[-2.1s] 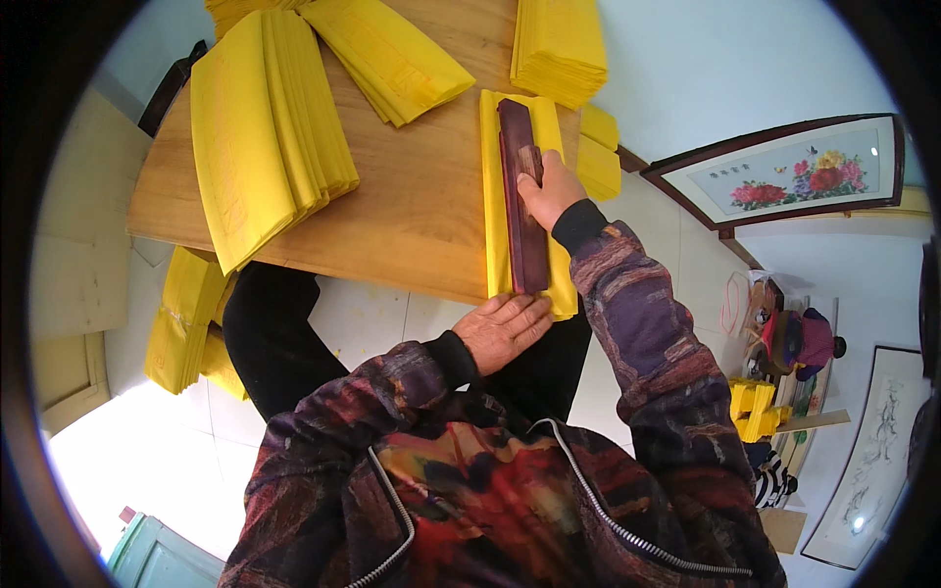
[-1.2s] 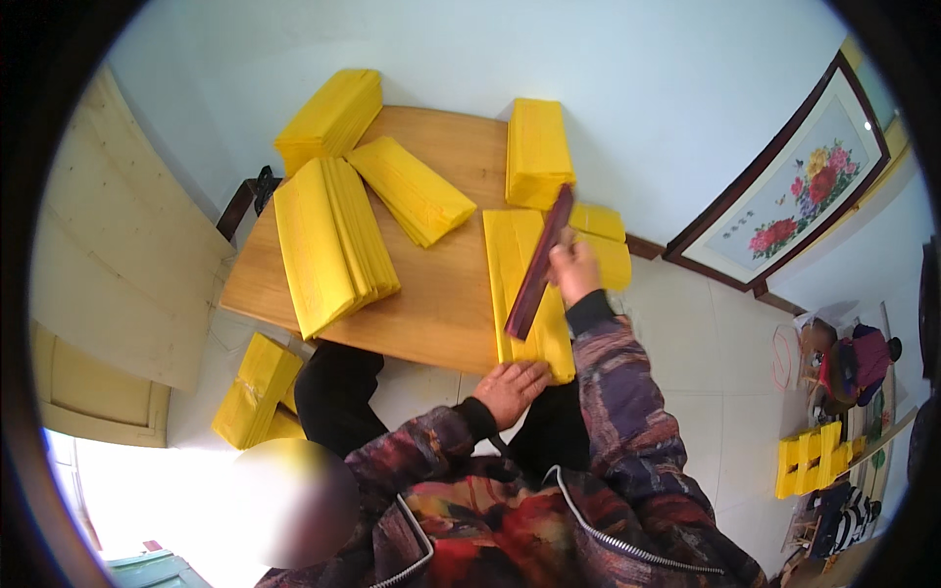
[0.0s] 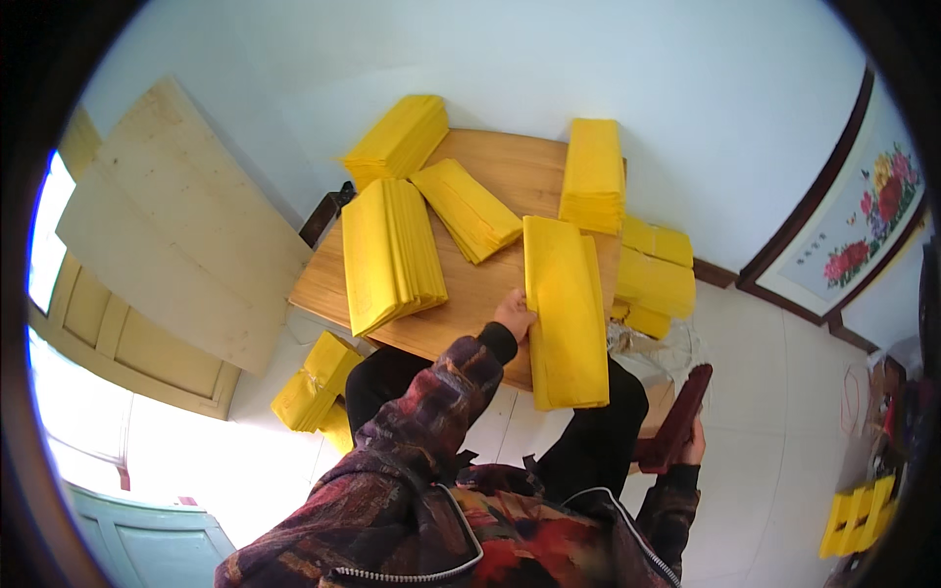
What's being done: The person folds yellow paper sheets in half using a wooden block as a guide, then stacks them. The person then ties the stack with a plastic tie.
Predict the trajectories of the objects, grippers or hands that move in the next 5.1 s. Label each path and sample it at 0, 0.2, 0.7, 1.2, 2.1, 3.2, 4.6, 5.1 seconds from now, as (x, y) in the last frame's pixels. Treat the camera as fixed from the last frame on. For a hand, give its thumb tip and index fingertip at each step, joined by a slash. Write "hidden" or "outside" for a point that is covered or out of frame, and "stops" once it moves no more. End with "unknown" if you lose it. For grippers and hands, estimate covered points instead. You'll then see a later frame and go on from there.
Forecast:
dark red wooden block with handle: (678, 419) (684, 418) (695, 425) (698, 406) (574, 311) (571, 315) (686, 436) (695, 439)
folded yellow paper sheet: (566, 310) (546, 264) (472, 199) (465, 204) stops
folded yellow paper sheet: hidden (566, 328) (566, 328) (566, 328) (582, 322) (583, 324) (570, 315) (522, 225)
left hand: (537, 308)/(539, 293) (520, 276)/(520, 256) (441, 205)/(443, 200) (456, 198)/(442, 185) (557, 421)/(572, 407) (560, 424)/(576, 409) (541, 306)/(542, 297) (494, 236)/(489, 217)
right hand: (699, 415)/(689, 399) (702, 416)/(689, 402) (714, 424)/(701, 414) (720, 398)/(705, 386) (571, 300)/(589, 293) (566, 305)/(584, 299) (704, 436)/(692, 423) (709, 437)/(703, 423)

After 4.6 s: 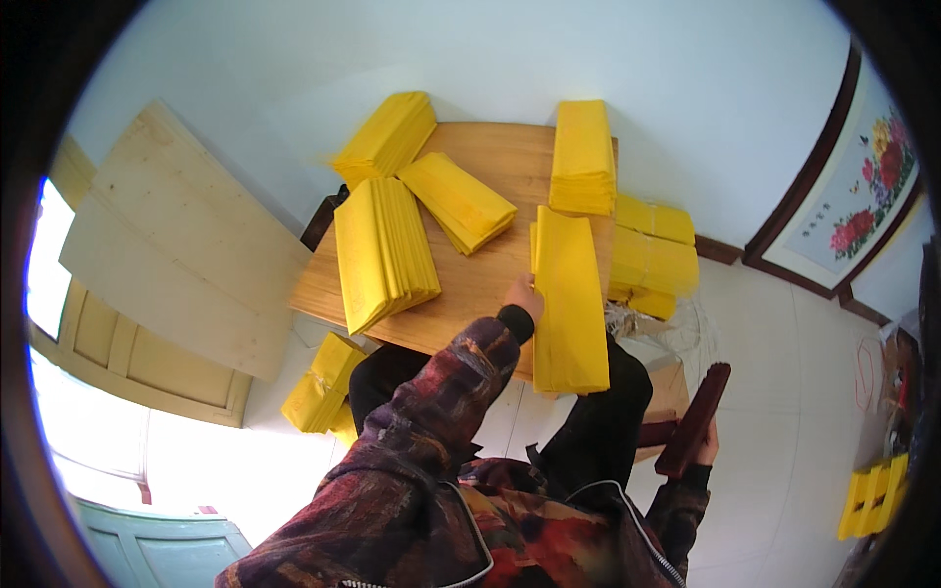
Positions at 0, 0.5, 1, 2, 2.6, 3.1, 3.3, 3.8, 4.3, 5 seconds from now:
dark red wooden block with handle: (695, 419) (705, 422) (707, 414) (575, 292) (568, 297) (567, 295) (566, 297) (566, 292) (636, 263) (656, 469)
folded yellow paper sheet: (569, 300) (513, 213) (455, 201) stops
folded yellow paper sheet: hidden (568, 324) (568, 324) (575, 306) (578, 308) (576, 307) (574, 307) (570, 301) (571, 303) (557, 306)
left hand: (538, 293)/(539, 284) (486, 226)/(479, 208) (417, 204)/(415, 202) (554, 416)/(567, 401) (555, 415)/(564, 400) (559, 419)/(569, 398) (559, 420)/(568, 398) (556, 415)/(570, 389) (549, 409)/(562, 383) (508, 340)/(513, 333)
right hand: (714, 418)/(701, 405) (719, 419)/(713, 405) (721, 413)/(710, 400) (573, 278)/(592, 270) (562, 284)/(582, 277) (563, 285)/(578, 277) (562, 285)/(579, 277) (562, 282)/(578, 276) (658, 246)/(652, 257) (670, 468)/(660, 474)

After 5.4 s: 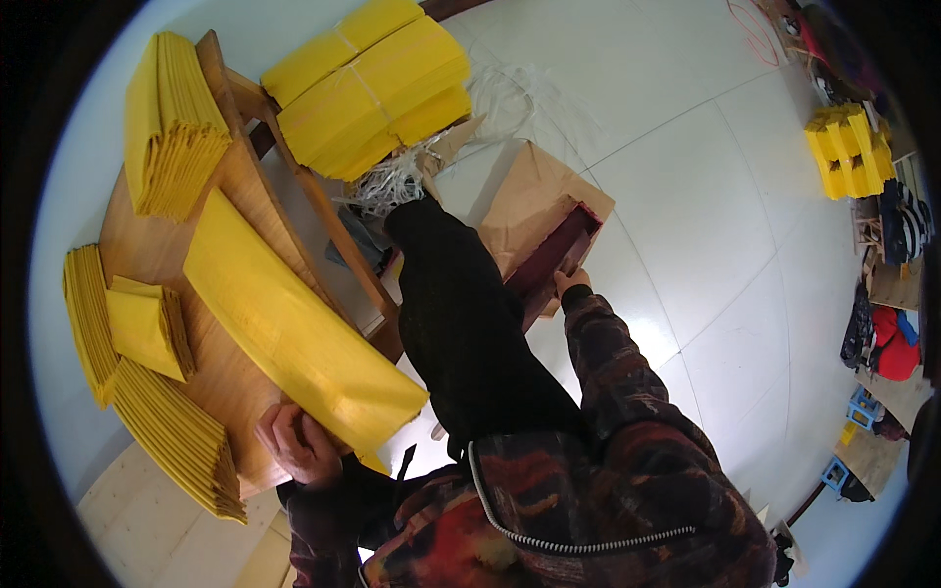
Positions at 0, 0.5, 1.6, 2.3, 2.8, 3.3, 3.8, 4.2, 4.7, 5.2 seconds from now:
dark red wooden block with handle: (559, 272) (582, 243) hidden hidden hidden hidden hidden (570, 263) stops
folded yellow paper sheet: (291, 332) (291, 332) (296, 333) (253, 514) (174, 456) (197, 417) hidden hidden hidden hidden
thick stack of folded yellow paper: (179, 438) (179, 438) (179, 438) (179, 438) (179, 438) (184, 432) (191, 425) (248, 472) (312, 465) (259, 376)
left hand: (301, 421)/(295, 408) (324, 427)/(309, 416) (337, 400)/(322, 382) (293, 500)/(252, 453) (176, 484)/(164, 460) (185, 450)/(177, 436) (186, 450)/(174, 435) (253, 502)/(223, 481) (316, 499)/(263, 462) (232, 406)/(200, 356)
right hand: (556, 268)/(566, 273) (574, 260)/(576, 257) (417, 335)/(414, 321) (383, 536)/(337, 493) (205, 485)/(190, 468) (182, 419)/(181, 386) (192, 395)/(202, 374) (266, 450)/(264, 426) (360, 441)/(349, 410) (317, 355)/(320, 321)

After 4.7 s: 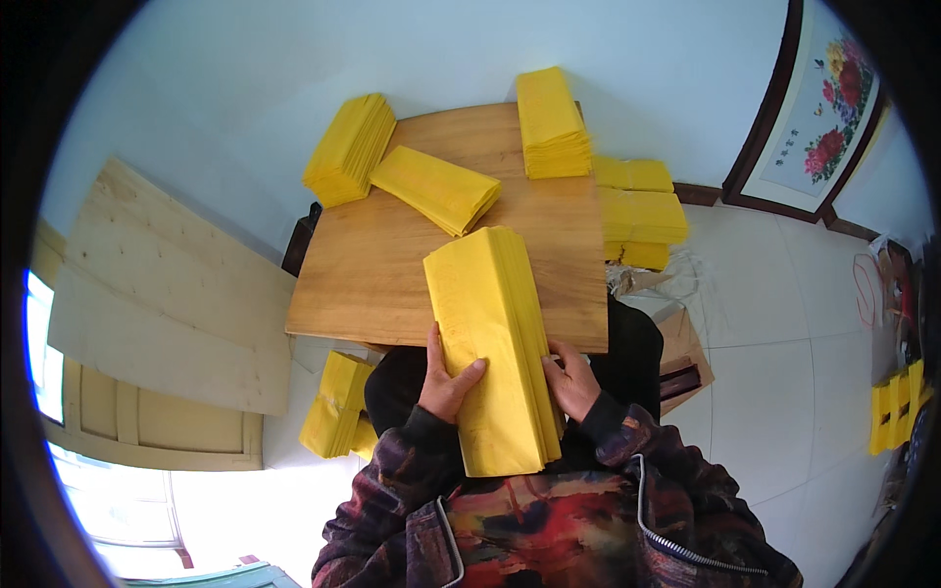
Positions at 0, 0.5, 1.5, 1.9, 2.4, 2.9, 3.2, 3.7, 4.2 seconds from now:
thick stack of folded yellow paper: (494, 347) (522, 274) (526, 274) (522, 275) (524, 268) (526, 269) (525, 274) (571, 269) (560, 275)
thin stack of folded yellow paper: (435, 191) (435, 191) (435, 191) (435, 191) (439, 190) (430, 199) (379, 250) (527, 255) (516, 253)
left hand: (483, 363)/(445, 322) (500, 266)/(479, 235) (520, 274)/(497, 242) (434, 212)/(433, 224) (436, 197)/(429, 207) (418, 211)/(421, 212) (364, 280)/(373, 269) (484, 285)/(491, 265) (469, 278)/(472, 262)
right hand: (544, 357)/(544, 342) (568, 292)/(570, 286) (535, 285)/(545, 241) (532, 309)/(531, 266) (528, 318)/(529, 271) (528, 313)/(531, 271) (527, 305)/(531, 265) (526, 300)/(525, 260) (528, 294)/(526, 251)

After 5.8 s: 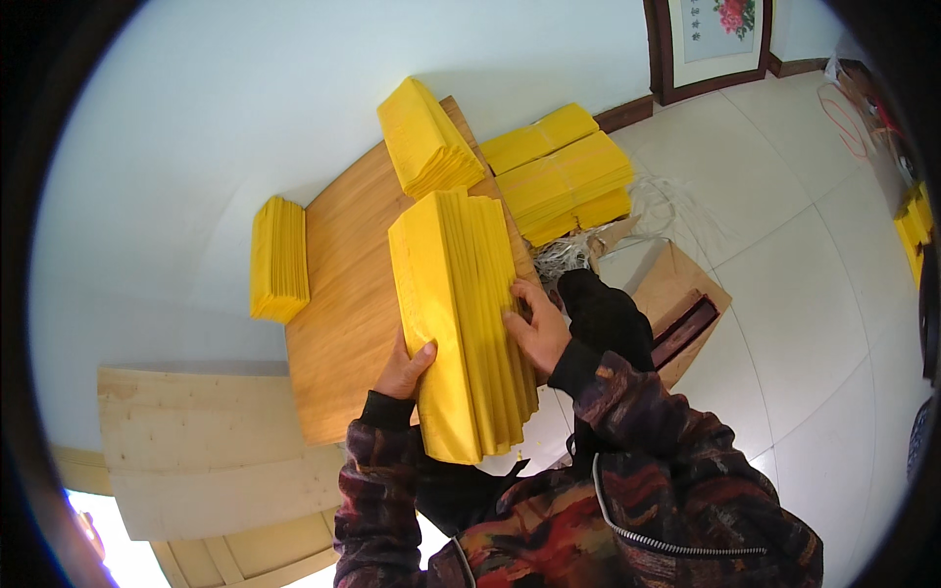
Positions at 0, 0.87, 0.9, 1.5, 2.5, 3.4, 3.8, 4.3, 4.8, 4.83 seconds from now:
thick stack of folded yellow paper: (462, 323) (477, 319) (480, 318) (488, 319) (319, 287) (389, 284) (380, 296) (370, 297) (382, 291) (383, 291)
left hand: (431, 346)/(424, 310) (447, 345)/(434, 298) (448, 345)/(435, 298) (458, 363)/(410, 283) (355, 352)/(330, 319) (365, 341)/(367, 313) (350, 354)/(362, 316) (361, 355)/(364, 320) stops
right hand: (506, 315)/(515, 289) (527, 235)/(507, 237) (528, 235)/(508, 236) (556, 246)/(524, 238) (351, 333)/(347, 252) (475, 216)/(458, 203) (425, 241)/(409, 225) (437, 197)/(421, 210) (430, 220)/(413, 223) (428, 225)/(414, 225)

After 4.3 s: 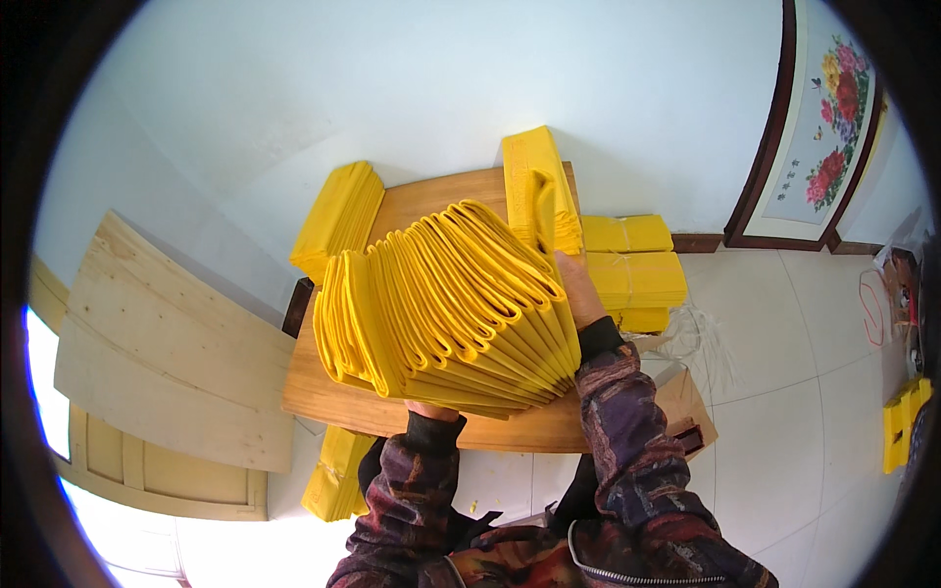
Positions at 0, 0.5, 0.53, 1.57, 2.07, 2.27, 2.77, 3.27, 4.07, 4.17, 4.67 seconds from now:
thick stack of folded yellow paper: (448, 309) (459, 309) (460, 309) (469, 312) (435, 326) (468, 313) (468, 312) (458, 313) (444, 319) (442, 319) (424, 366)
left hand: (413, 358)/(424, 325) (400, 358)/(422, 329) (401, 358)/(423, 329) (433, 375)/(416, 351) (368, 368)/(390, 338) (428, 365)/(425, 344) (441, 362)/(428, 335) (405, 363)/(413, 336) (396, 351)/(423, 323) (407, 350)/(429, 324) (363, 319)/(374, 309)
right hand: (554, 253)/(531, 256) (543, 270)/(520, 264) (539, 274)/(519, 266) (543, 287)/(527, 275) (531, 294)/(514, 278) (531, 300)/(520, 277) (546, 303)/(533, 279) (554, 296)/(533, 280) (507, 396)/(509, 319) (496, 400)/(501, 330) (485, 345)/(445, 345)

